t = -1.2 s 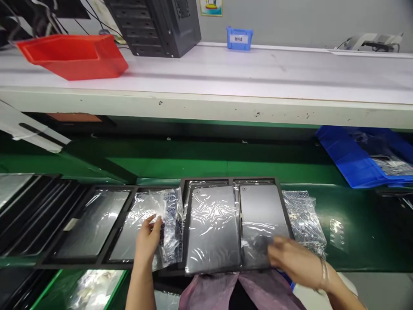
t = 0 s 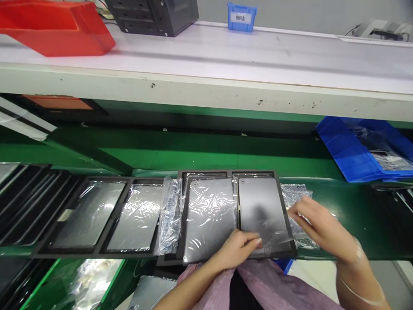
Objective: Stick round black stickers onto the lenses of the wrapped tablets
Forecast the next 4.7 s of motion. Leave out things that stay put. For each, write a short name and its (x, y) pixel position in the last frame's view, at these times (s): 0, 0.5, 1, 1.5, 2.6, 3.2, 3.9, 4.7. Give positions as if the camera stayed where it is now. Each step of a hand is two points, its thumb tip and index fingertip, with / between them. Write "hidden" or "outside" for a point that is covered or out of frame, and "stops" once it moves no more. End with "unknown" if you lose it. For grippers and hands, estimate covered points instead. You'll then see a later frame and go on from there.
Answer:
clear plastic tablet film: (271, 229) (267, 225) (270, 235) (262, 217) (257, 211) stops
clear plastic tablet film: (210, 219) (210, 219) (210, 219) (210, 219) (207, 228) (213, 235) (213, 229) (209, 234)
left hand: (263, 240)/(262, 253) (256, 224)/(256, 224) (264, 244)/(277, 244) (250, 230)/(240, 207) (185, 219)/(180, 202) (189, 229)/(188, 237) (186, 237)/(185, 224) (179, 260)/(197, 248)
right hand: (289, 214)/(287, 221) (278, 195)/(277, 190) (282, 217)/(282, 224) (280, 221)/(287, 235) (216, 214)/(215, 220) (231, 203)/(235, 189) (229, 218)/(232, 206) (227, 221)/(224, 222)

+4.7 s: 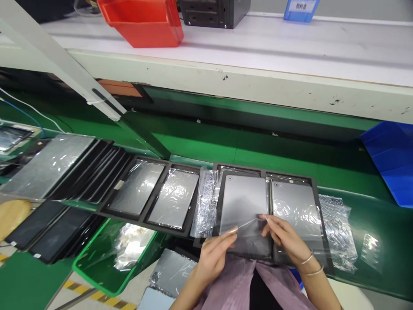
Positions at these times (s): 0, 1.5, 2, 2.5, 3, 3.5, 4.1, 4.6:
clear plastic tablet film: (245, 227) (245, 213) stops
left hand: (221, 246)/(238, 239) (255, 241)/(255, 228) unknown
right hand: (266, 220)/(258, 219) (299, 193)/(294, 190) (283, 176)/(280, 177) (278, 182)/(274, 185) (278, 182)/(277, 187) (279, 181)/(280, 186) (247, 180)/(250, 184) (231, 177)/(231, 182)

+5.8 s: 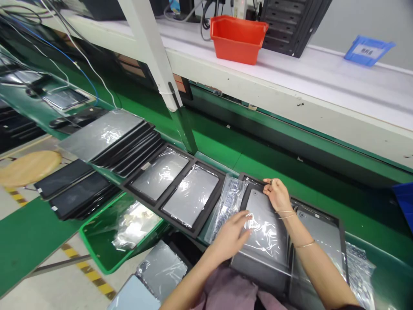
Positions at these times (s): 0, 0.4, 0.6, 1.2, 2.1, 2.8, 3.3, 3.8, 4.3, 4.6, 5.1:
clear bag with sheet of round black stickers: (226, 207) (227, 210) (228, 204) (262, 236) (334, 295) (328, 266) (310, 306) outside (313, 308) (311, 298) (312, 300)
round black sticker: hidden hidden hidden hidden hidden hidden hidden hidden hidden (346, 272) (306, 210)
left hand: (248, 229)/(250, 217) (227, 206)/(222, 209) (228, 208)/(221, 212) (281, 221)/(274, 224) (317, 250)/(314, 249) (323, 275)/(335, 269) (329, 306)/(333, 299) outside outside/(329, 303) (322, 301)/(322, 296) (317, 300)/(316, 300)
right hand: (269, 183)/(265, 189) (311, 247)/(303, 246) (331, 282)/(317, 270) (339, 280)/(331, 249) (364, 294)/(376, 309) (358, 288)/(348, 274) (340, 295)/(327, 283) outside (338, 303)/(338, 308) (350, 272)/(344, 277) (306, 209)/(303, 212)

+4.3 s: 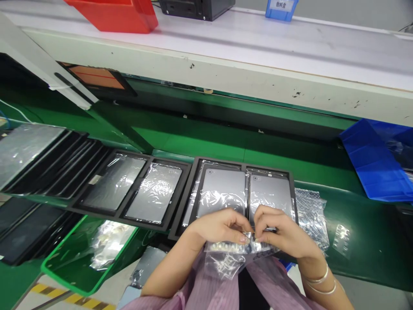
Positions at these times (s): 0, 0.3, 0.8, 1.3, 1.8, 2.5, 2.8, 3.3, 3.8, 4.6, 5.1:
clear bag with sheet of round black stickers: (239, 251) (245, 243) (247, 241) (249, 237) (249, 236) (253, 230) (227, 236) (210, 242) (198, 247) (188, 222) (187, 215)
round black sticker: hidden (265, 214) (257, 175) stops
left hand: (251, 247)/(251, 243) (248, 243)/(252, 240) (246, 244)/(251, 244) (249, 241)/(252, 242) (248, 241)/(253, 241) (236, 228)/(241, 235) (228, 227)/(230, 234) (225, 234)/(225, 234) (211, 232)/(211, 238) (194, 218)/(195, 224) (196, 214)/(196, 221)
right hand: (253, 239)/(254, 244) (264, 212)/(264, 218) (256, 174)/(255, 178) (256, 175)/(254, 179) (255, 176)/(257, 176) (255, 175)/(260, 177) (238, 218)/(235, 222) (226, 228)/(223, 231) (212, 227)/(214, 232) (210, 168)/(211, 172) (210, 171)/(209, 174)

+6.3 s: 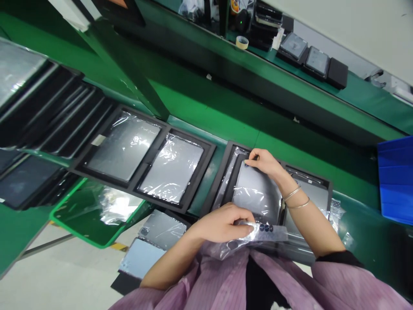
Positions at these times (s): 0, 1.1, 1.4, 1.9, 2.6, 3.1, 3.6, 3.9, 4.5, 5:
clear bag with sheet of round black stickers: (250, 238) (255, 235) (325, 236) (371, 243) (358, 244) stops
small clear sheet of ring stickers: hidden hidden hidden hidden hidden (332, 206) (352, 202) (370, 200) (370, 260) (343, 249)
left hand: (250, 230)/(251, 239) (258, 249)/(260, 248) (340, 265)/(345, 260) (374, 278)/(384, 273) (353, 261)/(353, 256) (357, 260)/(357, 260) (358, 264)/(358, 263) (356, 265)/(360, 261) (368, 271)/(363, 273) (350, 260)/(350, 266)
right hand: (245, 161)/(250, 162) (270, 173)/(264, 183) outside/(363, 242) outside/(412, 286) (355, 231)/(348, 223) (326, 209)/(325, 208) unknown

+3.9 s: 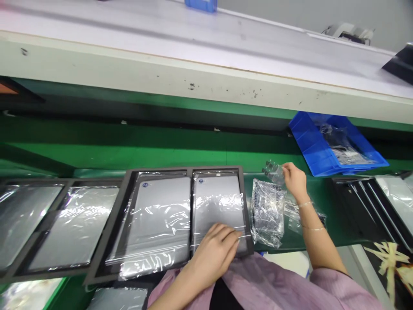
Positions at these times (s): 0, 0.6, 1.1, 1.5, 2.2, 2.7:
small clear sheet of ring stickers: (274, 172) (196, 232) (182, 233) (190, 226) (199, 220) (205, 209)
left hand: (236, 241)/(244, 235) (197, 244)/(200, 248) (182, 242)/(190, 247) (180, 234)/(188, 231) (190, 226)/(187, 226) (198, 212)/(195, 207)
right hand: (283, 171)/(280, 171) (207, 241)/(194, 240) (193, 242)/(181, 242) (205, 208)/(202, 212) (206, 186)/(202, 185) (206, 186)/(202, 186)

